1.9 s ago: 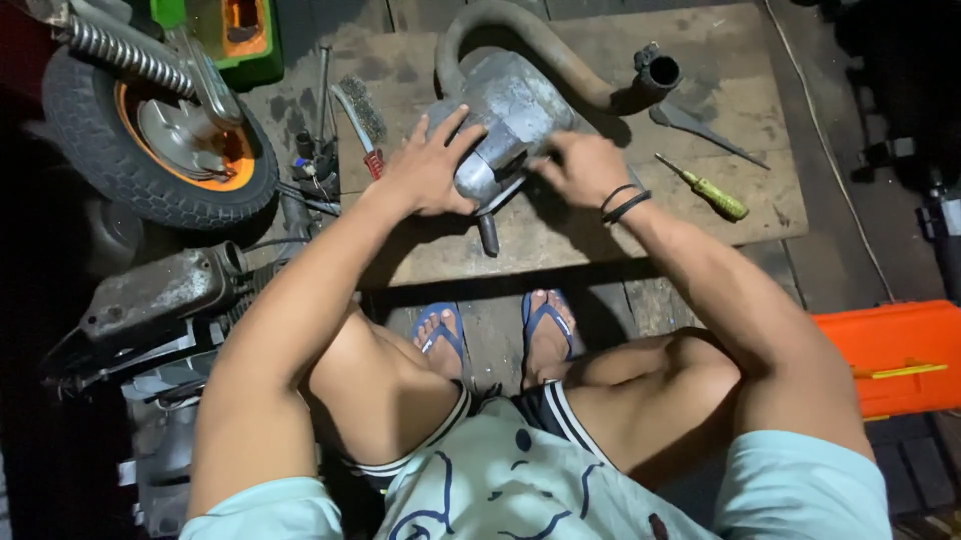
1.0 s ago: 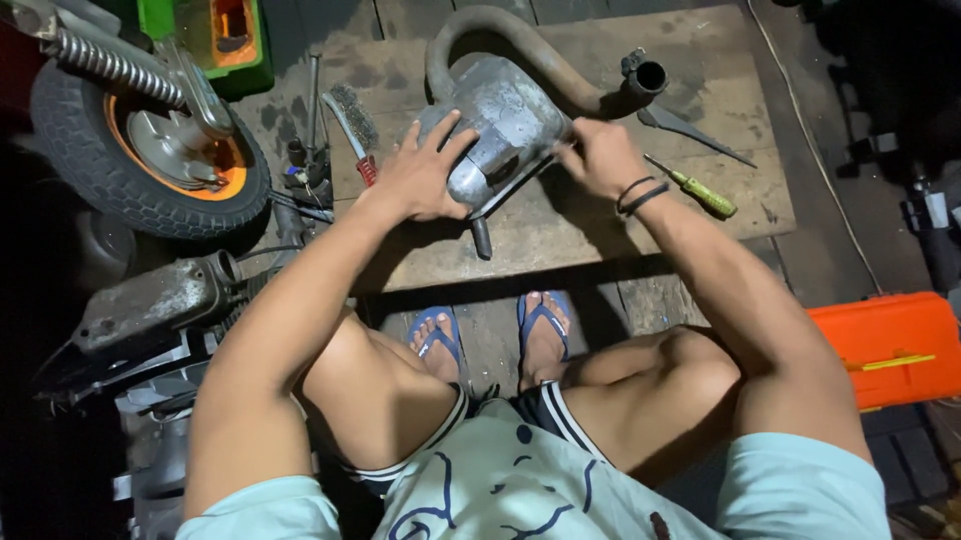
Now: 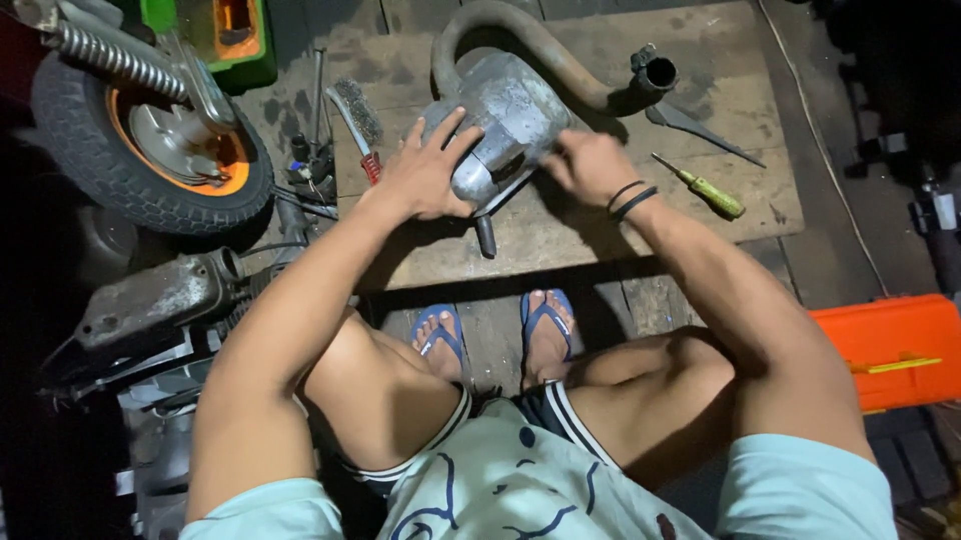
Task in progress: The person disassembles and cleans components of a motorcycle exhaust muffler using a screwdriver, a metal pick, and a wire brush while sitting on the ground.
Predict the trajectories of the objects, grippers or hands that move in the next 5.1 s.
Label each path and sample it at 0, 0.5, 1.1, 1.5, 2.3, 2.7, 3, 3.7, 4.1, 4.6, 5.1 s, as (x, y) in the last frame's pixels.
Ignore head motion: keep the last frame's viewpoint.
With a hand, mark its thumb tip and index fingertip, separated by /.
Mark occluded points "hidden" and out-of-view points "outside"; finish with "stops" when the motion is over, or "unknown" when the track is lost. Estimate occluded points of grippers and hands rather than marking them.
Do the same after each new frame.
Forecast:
small dark scraping piece: (538, 162) (544, 160) (551, 157) (575, 148) (543, 172) (539, 176) (547, 164) (517, 193) (523, 186) (559, 157) (546, 173)
right hand: (549, 162)/(559, 159) (555, 177)/(569, 175) (557, 161)/(574, 158) (576, 153)/(590, 152) (555, 172)/(571, 170) (549, 178)/(566, 176) (547, 176)/(566, 176) (522, 193)/(542, 193) (528, 192)/(548, 186) (566, 163)/(584, 162) (557, 181)/(572, 177)

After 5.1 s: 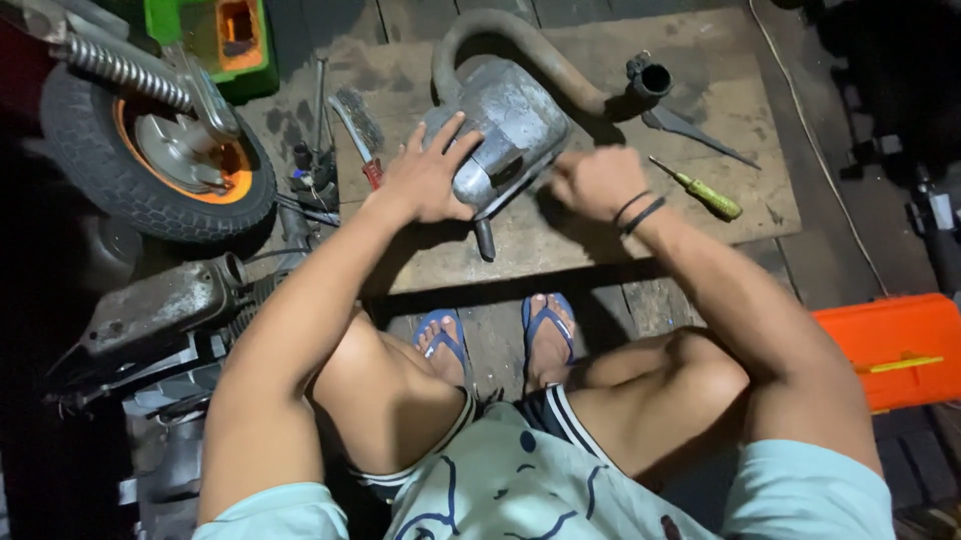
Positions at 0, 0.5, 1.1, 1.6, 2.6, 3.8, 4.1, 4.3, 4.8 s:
yellow-handled screwdriver: (698, 189) (698, 189) (698, 189) (698, 189) (584, 162) (563, 172) stops
small dark scraping piece: (545, 177) (527, 186) (584, 145) (594, 176) hidden hidden hidden hidden hidden
right hand: (556, 185)/(570, 181) (537, 191)/(558, 190) (585, 141)/(603, 150) (619, 168)/(632, 164) (580, 173)/(585, 161) (566, 189)/(553, 168) (571, 179)/(558, 160) (562, 190)/(545, 166) (568, 184)/(554, 161)

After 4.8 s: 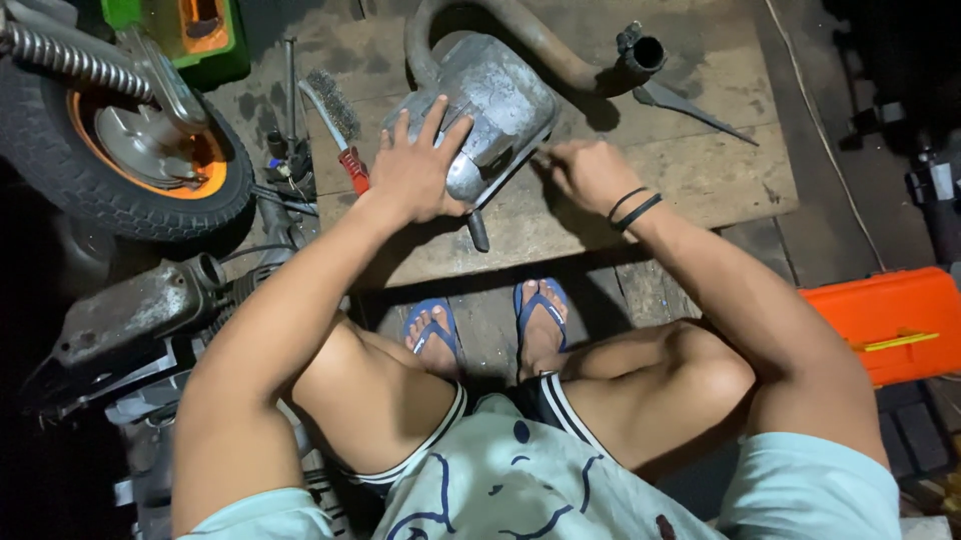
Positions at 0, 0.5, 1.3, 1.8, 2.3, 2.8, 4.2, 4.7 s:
right hand: (556, 168)/(540, 144) (566, 161)/(559, 154) (554, 171)/(559, 167) (559, 163)/(559, 158) (559, 167)/(564, 160) (567, 181)/(561, 159) stops

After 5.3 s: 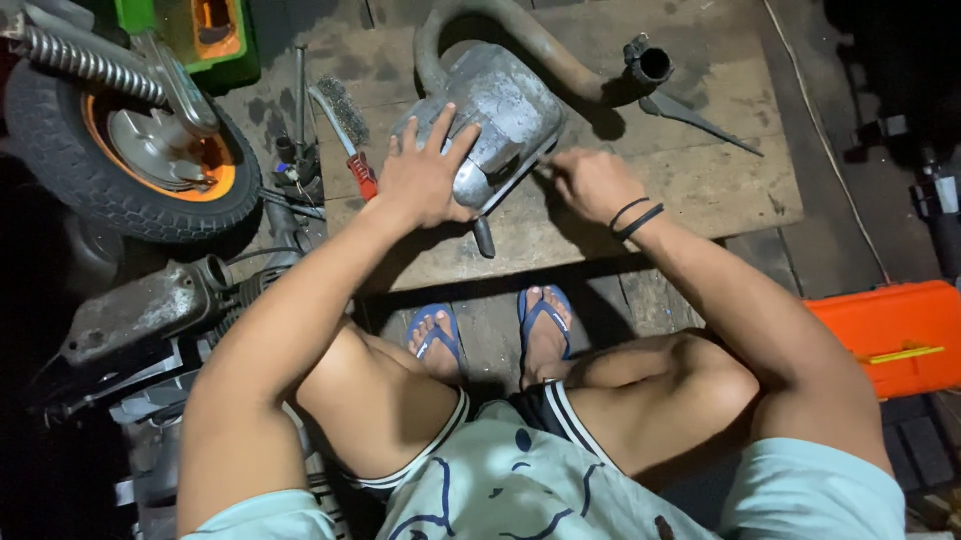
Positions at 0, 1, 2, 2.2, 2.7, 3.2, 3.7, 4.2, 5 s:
yellow-handled screwdriver: (551, 166) (550, 165) (567, 153) (567, 151) (567, 153) (566, 157) (570, 149) (568, 152) (574, 145)
right hand: (558, 177)/(551, 165) (561, 178)/(546, 155) (573, 164)/(574, 162) (572, 163)/(573, 162) (576, 164)/(577, 166) (571, 164)/(573, 164) (576, 160)/(581, 160) (574, 160)/(578, 164) (583, 154)/(579, 153)

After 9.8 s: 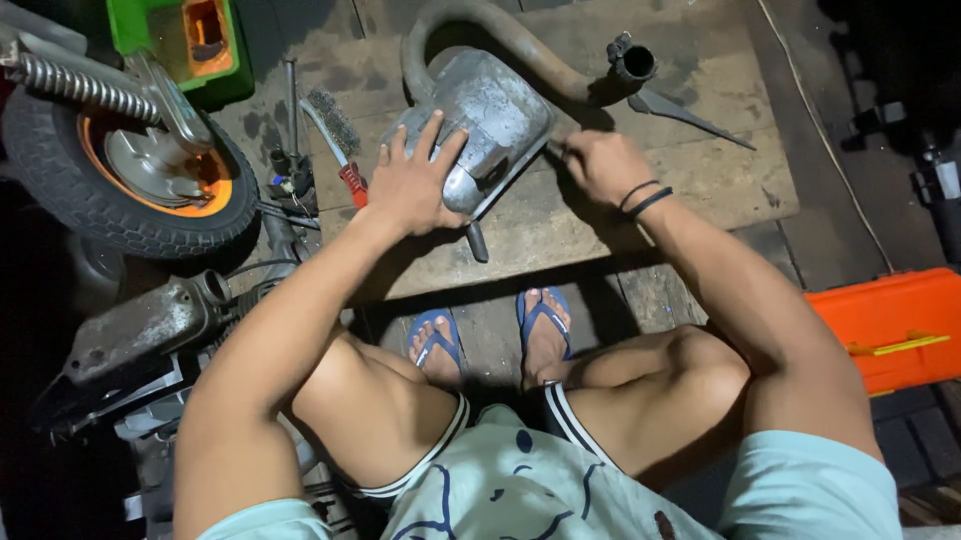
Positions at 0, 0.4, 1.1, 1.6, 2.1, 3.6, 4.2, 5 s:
yellow-handled screwdriver: (563, 148) (569, 139) (526, 189) (542, 171) (540, 167) (537, 169) (525, 177) (526, 177)
right hand: (570, 159)/(571, 157) (575, 155)/(574, 142) (531, 198)/(519, 180) (547, 177)/(537, 164) (543, 174)/(531, 157) (555, 168)/(543, 171) (540, 183)/(545, 186) (539, 192)/(532, 179)

